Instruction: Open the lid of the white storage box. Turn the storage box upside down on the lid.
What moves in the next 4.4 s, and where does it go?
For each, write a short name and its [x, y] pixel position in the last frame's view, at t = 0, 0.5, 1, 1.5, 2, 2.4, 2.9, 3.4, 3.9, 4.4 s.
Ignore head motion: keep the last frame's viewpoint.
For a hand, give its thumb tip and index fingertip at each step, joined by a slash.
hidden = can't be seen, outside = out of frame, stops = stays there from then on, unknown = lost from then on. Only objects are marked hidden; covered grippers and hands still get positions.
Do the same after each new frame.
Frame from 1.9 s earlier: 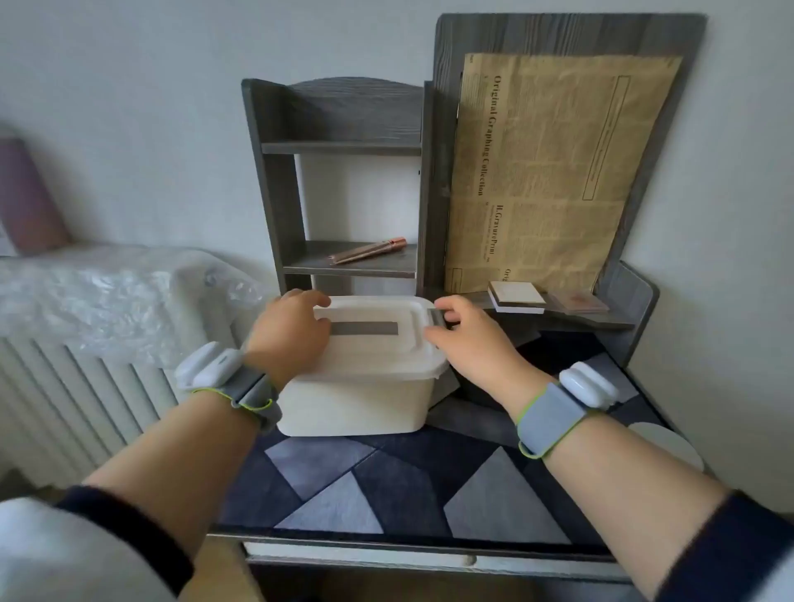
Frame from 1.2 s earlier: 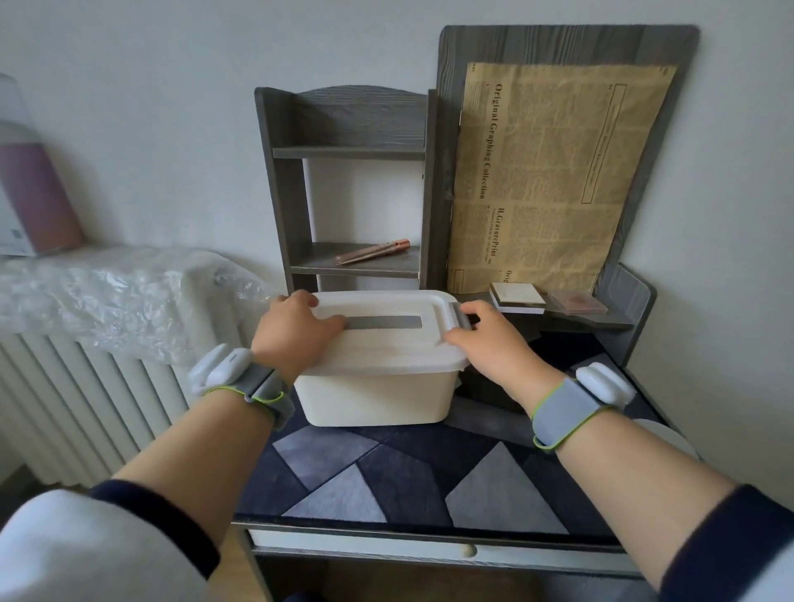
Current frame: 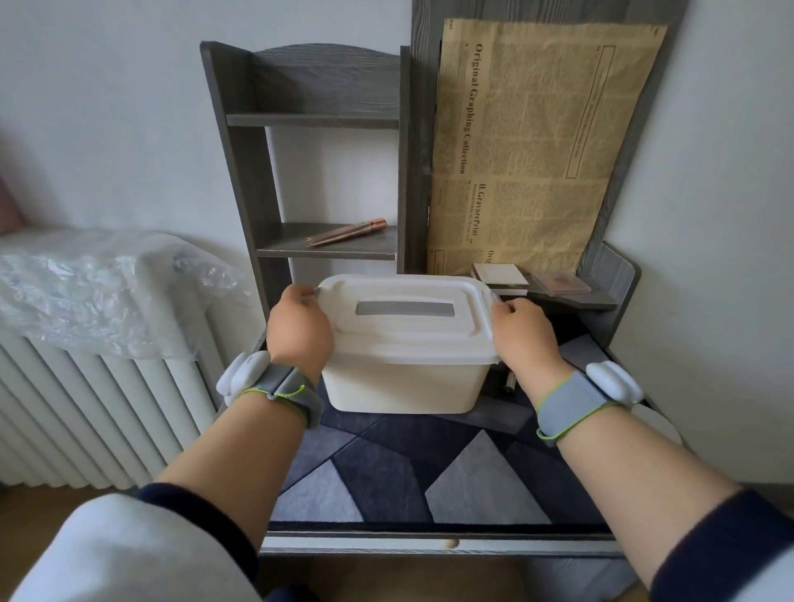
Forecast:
white plastic lid with gray handle: [406, 317] [406, 316] [406, 312] [407, 296] [408, 300] [411, 346] [414, 435] [411, 452] [412, 460] [412, 460]
cream storage box: [403, 375] [405, 377] [403, 379] [403, 379] [403, 379] [403, 379] [403, 379] [403, 379] [403, 335] [401, 324]
left hand: [302, 297]/[308, 286] [302, 293]/[300, 294] [312, 293]/[317, 316] [309, 292]/[319, 289] [297, 322]/[298, 309] [274, 373]/[288, 380] [302, 458]/[310, 452] [297, 451]/[306, 450] [309, 313]/[326, 354] [321, 315]/[324, 330]
right hand: [499, 299]/[496, 313] [505, 295]/[501, 306] [499, 300]/[501, 333] [512, 299]/[509, 305] [538, 303]/[523, 309] [528, 339]/[528, 376] [528, 477]/[523, 457] [507, 461]/[521, 449] [485, 320]/[523, 309] [484, 323]/[507, 302]

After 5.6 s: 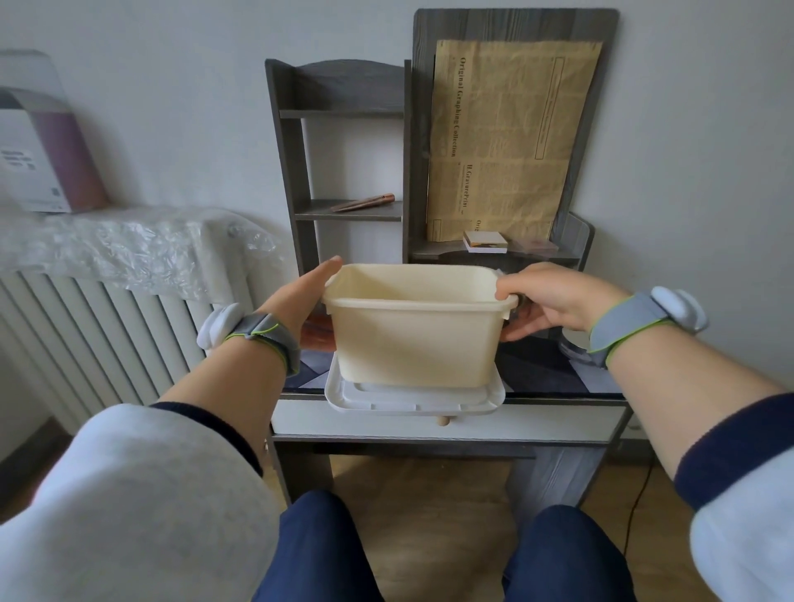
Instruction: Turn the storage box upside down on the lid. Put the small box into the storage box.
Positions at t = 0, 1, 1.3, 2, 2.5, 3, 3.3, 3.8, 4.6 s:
white plastic lid with gray handle: [416, 392] [415, 400] [415, 400] [411, 357] [409, 337] [406, 335] [420, 336] stops
cream storage box: [418, 323] [420, 330] [421, 330] [411, 292] [410, 280] [410, 284] [410, 283] [410, 282] [418, 281]
left hand: [349, 260]/[352, 293] [317, 347]/[325, 347] [329, 366]/[338, 351] [333, 323]/[332, 314] [341, 308]/[346, 306] [334, 310]/[343, 301] [321, 251]/[326, 260] [346, 260]/[342, 251] [432, 240]/[421, 216]
right hand: [497, 302]/[492, 306] [514, 354]/[508, 355] [500, 359]/[490, 358] [484, 307]/[476, 305] [477, 306]/[466, 298] [485, 298]/[478, 302] [500, 236]/[490, 249] [473, 259]/[480, 252] [482, 241]/[483, 249]

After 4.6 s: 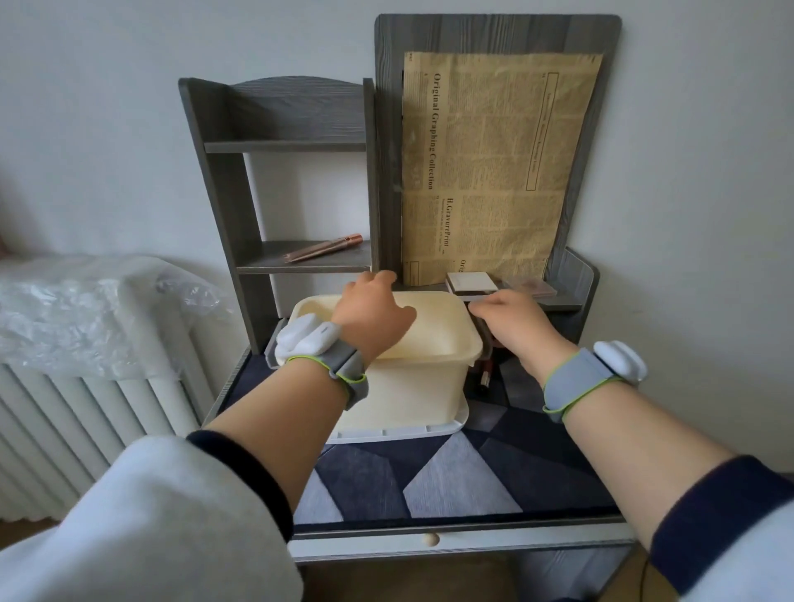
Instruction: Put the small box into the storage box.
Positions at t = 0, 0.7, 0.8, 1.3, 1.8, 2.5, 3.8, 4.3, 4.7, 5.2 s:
cream storage box: [395, 360] [395, 360] [395, 360] [395, 360] [395, 360] [379, 361] [377, 362] [378, 361] [381, 361] [384, 358]
small white box: [471, 284] [465, 284] [463, 286] [462, 284] [465, 283] [407, 282] [404, 369] [408, 376] stops
left hand: [407, 305]/[392, 270] [452, 293]/[439, 288] [453, 293]/[440, 289] [454, 293]/[441, 291] [427, 291]/[426, 293] [315, 320]/[304, 297] [303, 333]/[294, 289] stops
right hand: [470, 301]/[470, 308] [478, 293]/[476, 271] [478, 298]/[470, 278] [488, 292]/[474, 283] [483, 282]/[477, 276] [426, 281]/[418, 272] [421, 368]/[406, 355] [413, 370]/[398, 356] [419, 368]/[390, 358] [446, 312]/[425, 316]

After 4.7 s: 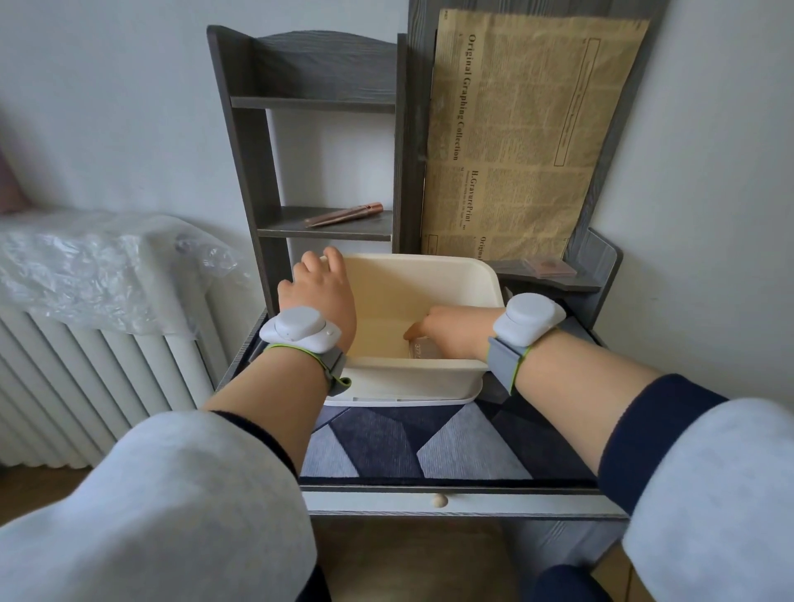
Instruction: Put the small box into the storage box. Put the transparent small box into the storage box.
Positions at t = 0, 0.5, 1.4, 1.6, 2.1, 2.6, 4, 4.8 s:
cream storage box: [402, 326] [403, 325] [392, 321] [389, 324] [385, 323] [389, 323] [399, 325] [396, 311]
small transparent box with pink contents: [548, 267] [548, 267] [540, 263] [538, 262] [537, 264] [551, 254] [428, 289] [418, 336]
left hand: [328, 294]/[320, 249] [328, 294]/[317, 252] [470, 270]/[469, 250] [473, 278]/[471, 257] [468, 287]/[471, 257] [463, 292]/[471, 260] [319, 294]/[300, 258] [294, 292]/[293, 274]
right hand: [437, 337]/[408, 327] [468, 282]/[446, 286] [531, 272]/[526, 262] [539, 282]/[534, 255] [546, 283]/[544, 267] [561, 262]/[553, 259] [438, 275]/[418, 261] [436, 316]/[418, 313]

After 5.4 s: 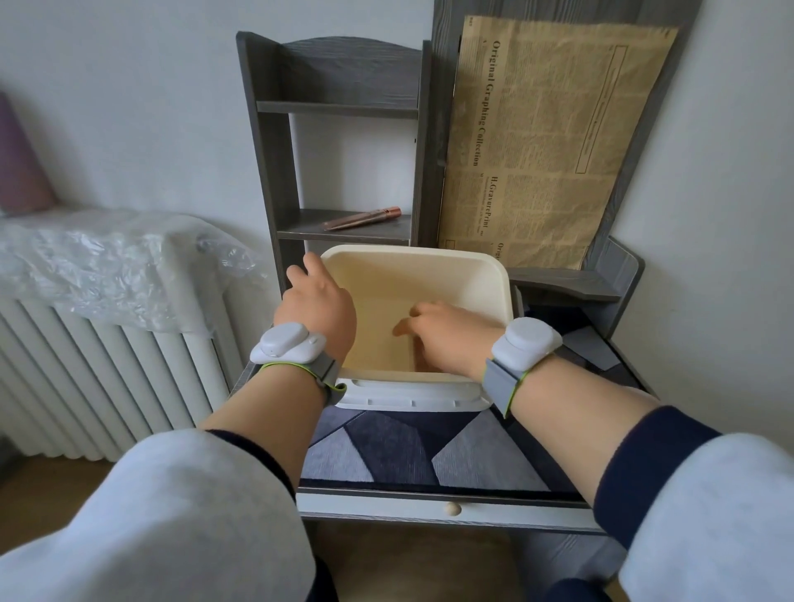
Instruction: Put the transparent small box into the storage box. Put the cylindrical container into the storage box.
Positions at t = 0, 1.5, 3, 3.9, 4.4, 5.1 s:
cream storage box: [413, 317] [424, 318] [426, 317] [430, 316] stops
small transparent box with pink contents: [429, 355] [445, 347] stops
round cylindrical container: hidden hidden [623, 404] [596, 279] [426, 305] [390, 343]
left hand: [314, 294]/[313, 278] [325, 297]/[326, 276] [336, 303]/[333, 271] [337, 302]/[331, 271] [333, 302]/[334, 280] [336, 305]/[333, 288]
right hand: [437, 337]/[402, 326] [533, 330]/[519, 332] [600, 414]/[608, 379] [552, 294]/[577, 253] [396, 333]/[410, 284] [374, 364]/[383, 326]

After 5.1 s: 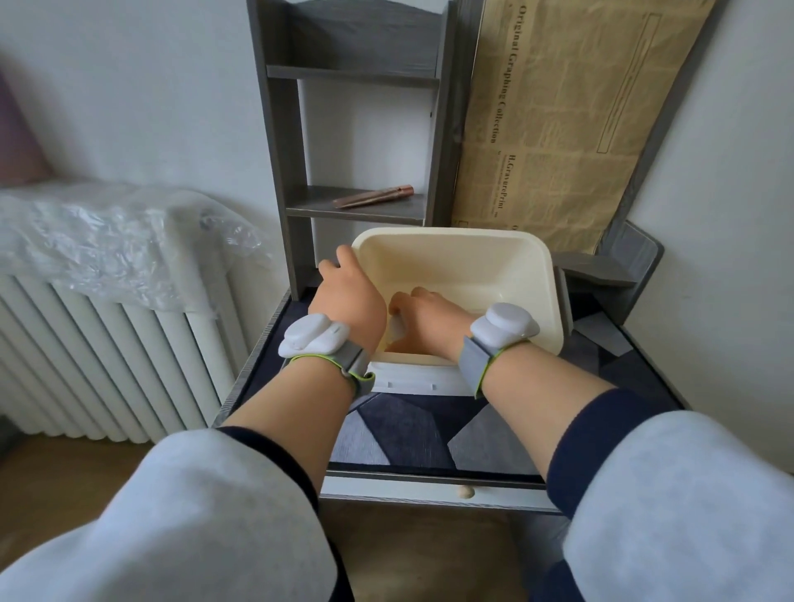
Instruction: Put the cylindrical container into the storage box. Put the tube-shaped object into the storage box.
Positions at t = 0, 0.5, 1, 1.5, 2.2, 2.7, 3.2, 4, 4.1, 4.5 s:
cream storage box: [449, 299] [445, 298] [423, 298] [420, 303] [412, 304] [424, 305] [430, 300] stops
rose-gold cosmetic tubes: [373, 197] [373, 197] [373, 197] [373, 197] [362, 201] [360, 184] [406, 263] [423, 297] [424, 300] [425, 308]
left hand: [349, 286]/[346, 267] [351, 281]/[345, 262] [329, 265]/[322, 252] [336, 273]/[329, 256] [336, 276]/[330, 260] [336, 276]/[330, 260] [330, 280]/[326, 262] stops
right hand: [388, 346]/[395, 308] [458, 254]/[441, 255] [462, 223]/[446, 227] [399, 195]/[383, 191] [388, 198]/[380, 201] [373, 188]/[377, 191] [424, 257]/[425, 277] [450, 288]/[428, 285] [456, 294]/[432, 292] [444, 302]/[429, 293]

